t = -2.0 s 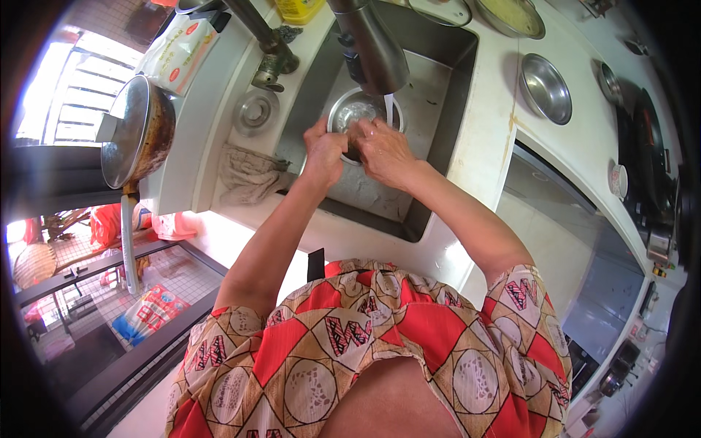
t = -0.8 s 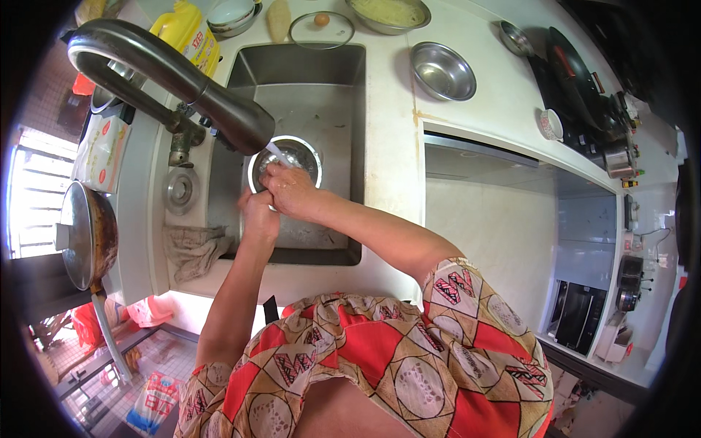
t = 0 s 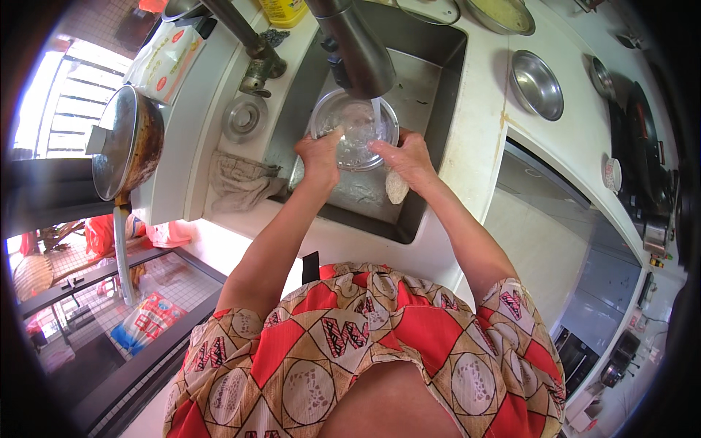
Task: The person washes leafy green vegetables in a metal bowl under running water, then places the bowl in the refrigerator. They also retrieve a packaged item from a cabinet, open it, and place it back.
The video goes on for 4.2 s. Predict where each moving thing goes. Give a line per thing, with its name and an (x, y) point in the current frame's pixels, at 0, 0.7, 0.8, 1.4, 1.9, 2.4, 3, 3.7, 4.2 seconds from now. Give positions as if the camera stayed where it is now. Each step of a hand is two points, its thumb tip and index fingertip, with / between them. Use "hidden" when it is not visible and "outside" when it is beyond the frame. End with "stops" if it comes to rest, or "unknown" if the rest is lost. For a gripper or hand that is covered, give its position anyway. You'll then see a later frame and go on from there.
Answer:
small steel bowl: (354, 129) (385, 147) (393, 158) (453, 177) stops
large steel bowl: (537, 84) (537, 84) (537, 84) (537, 84) (523, 79) (375, 108) (367, 132) (373, 125) (373, 127)
beige loofah sponge: (396, 184) (418, 199) (430, 202) (498, 196) (506, 109) (413, 173) (416, 193) (351, 111) (361, 142)
left hand: (340, 126)/(334, 122) (273, 86)/(265, 88) (273, 81)/(264, 87) (286, 86)/(281, 87) (330, 114)/(325, 107) (276, 94)/(268, 86) (341, 140)/(341, 132) (336, 129)/(344, 123) (349, 143)/(349, 132)
right hand: (379, 145)/(378, 142) (405, 148)/(418, 167) (415, 155)/(425, 172) (480, 153)/(489, 169) (517, 96)/(511, 93) (404, 131)/(403, 142) (396, 151)/(399, 166) (344, 115)/(348, 107) (348, 124)/(354, 121)

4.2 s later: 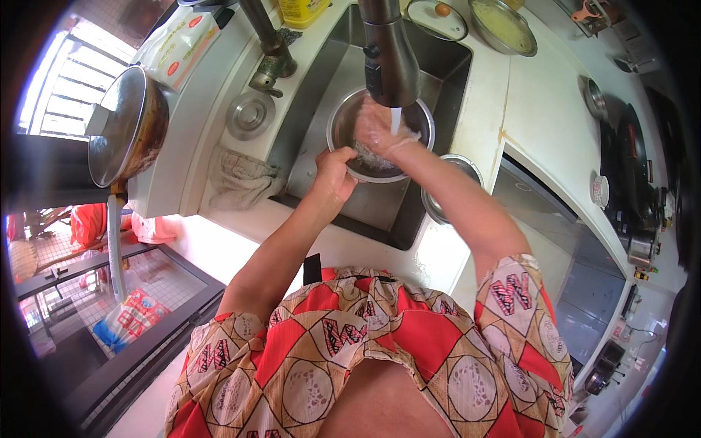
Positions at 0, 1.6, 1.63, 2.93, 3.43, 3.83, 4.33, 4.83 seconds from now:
large steel bowl: (380, 135) (367, 138) (369, 138) (349, 137) (353, 120) (361, 149) (353, 139) (344, 119)
beige loofah sponge: (364, 148) (337, 156) (337, 155) (408, 137) (338, 147) (345, 148) (354, 148) (364, 148)
left hand: (353, 149)/(352, 137) (337, 132)/(334, 119) (337, 131)/(336, 123) (320, 130)/(325, 123) (329, 125)/(319, 109) (348, 140)/(337, 152) (320, 116)/(335, 128) (309, 121)/(326, 120)
right hand: (352, 130)/(358, 127) (338, 157)/(337, 147) (339, 152)/(337, 141) (373, 154)/(367, 152) (353, 170)/(349, 163) (371, 134)/(371, 124) (340, 145)/(337, 135) (371, 123)/(371, 111)

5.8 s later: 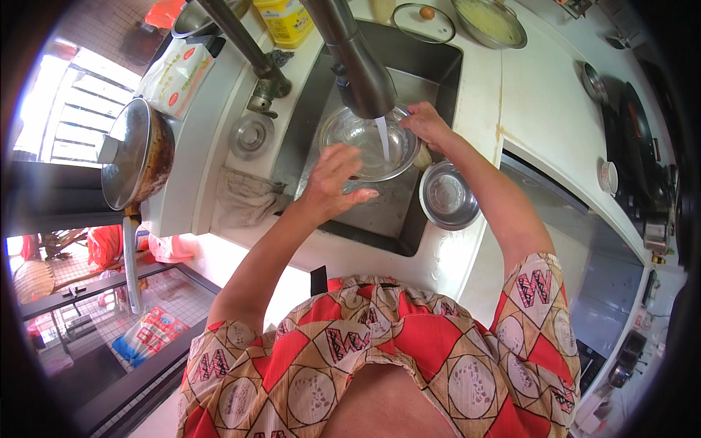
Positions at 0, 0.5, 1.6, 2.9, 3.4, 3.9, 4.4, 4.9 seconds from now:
large steel bowl: (369, 141) (359, 149) (359, 143) (324, 157) (337, 180) (331, 151) (458, 77) (523, 111)
beige loofah sponge: (422, 157) hidden (335, 186) (391, 99) (420, 128) (463, 97) (466, 97) (469, 97)
left hand: (365, 179)/(348, 170) (279, 105)/(277, 110) (309, 138)/(329, 135) (299, 179)/(296, 149) (309, 203)/(305, 175) (299, 169)/(296, 161) (405, 149)/(397, 144) (419, 191)/(424, 185)
right hand: (398, 118)/(402, 125) (392, 125)/(395, 123) (334, 176)/(333, 174) (387, 74)/(382, 70) (420, 109)/(414, 103) (468, 89)/(482, 79) (489, 96)/(482, 106) (527, 129)/(520, 131)

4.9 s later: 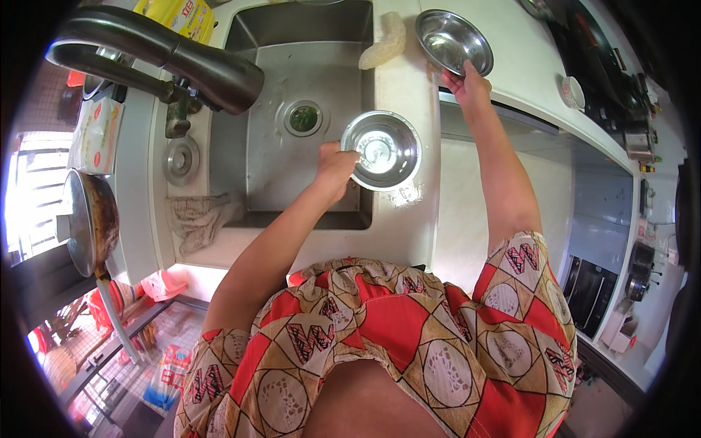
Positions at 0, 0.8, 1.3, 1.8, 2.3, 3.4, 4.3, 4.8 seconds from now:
small steel bowl: (380, 150) (302, 154) (297, 149) (291, 150) (290, 152) (283, 159) (280, 155) (281, 152)
left hand: (358, 159)/(363, 151) (295, 175)/(289, 159) (293, 172)/(287, 154) (288, 173)/(282, 154) (285, 172)/(282, 158) (270, 170)/(272, 161) stops
right hand: (465, 61)/(458, 65) (324, 181)/(302, 161) (321, 172)/(298, 155) (325, 174)/(302, 162) (321, 167)/(290, 148) (316, 179)/(289, 165) (301, 176)/(275, 156) (302, 165)/(277, 148)

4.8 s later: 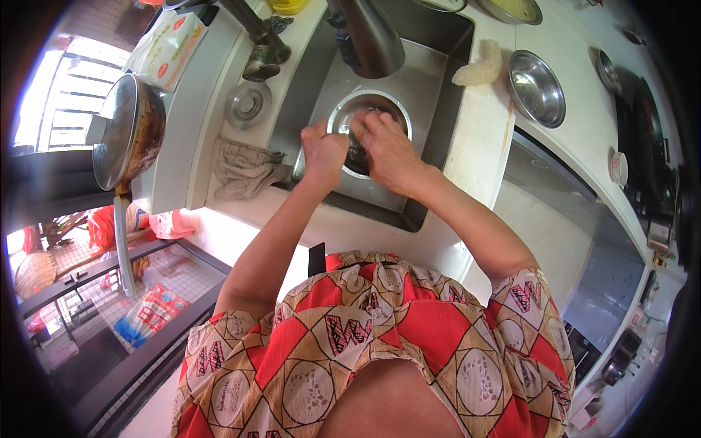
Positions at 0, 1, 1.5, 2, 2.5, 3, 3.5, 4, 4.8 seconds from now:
small steel bowl: (369, 131) (355, 117) (364, 130) (367, 127) (372, 126) (372, 129) (374, 131) (373, 125) (370, 123)
left hand: (340, 140)/(341, 137) (323, 119)/(335, 108) (343, 148)/(342, 129) (345, 142)/(341, 131) (348, 139)/(347, 129) (347, 141)/(344, 135) (342, 103)/(355, 112) (348, 99)/(356, 109) (347, 103)/(353, 109)
right hand: (374, 151)/(357, 126) (380, 132)/(379, 139) (375, 144)/(360, 119) (368, 153)/(351, 132) (375, 138)/(365, 111) (368, 157)/(352, 138) (377, 146)/(361, 120) (375, 144)/(361, 111) (365, 143)/(355, 114)

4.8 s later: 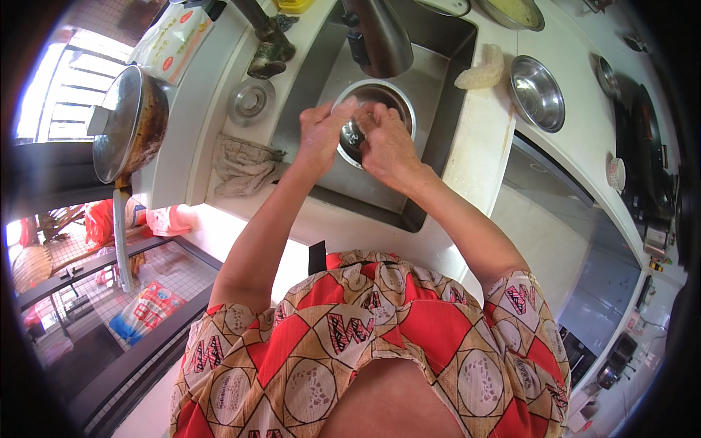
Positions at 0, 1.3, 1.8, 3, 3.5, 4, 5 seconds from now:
small steel bowl: (373, 123) (372, 126) (370, 119) (374, 113) (356, 116) stops
left hand: (352, 102)/(358, 109) (352, 97)/(359, 103) (350, 96)/(354, 101) (354, 112)/(353, 111) (327, 97)/(333, 107) (328, 96)/(335, 103) (325, 94)/(330, 102)
right hand: (368, 143)/(359, 113) (390, 151)/(371, 134) (374, 139)/(364, 111) (344, 146)/(337, 121) (363, 152)/(347, 115) (371, 141)/(356, 108) (363, 141)/(357, 110)

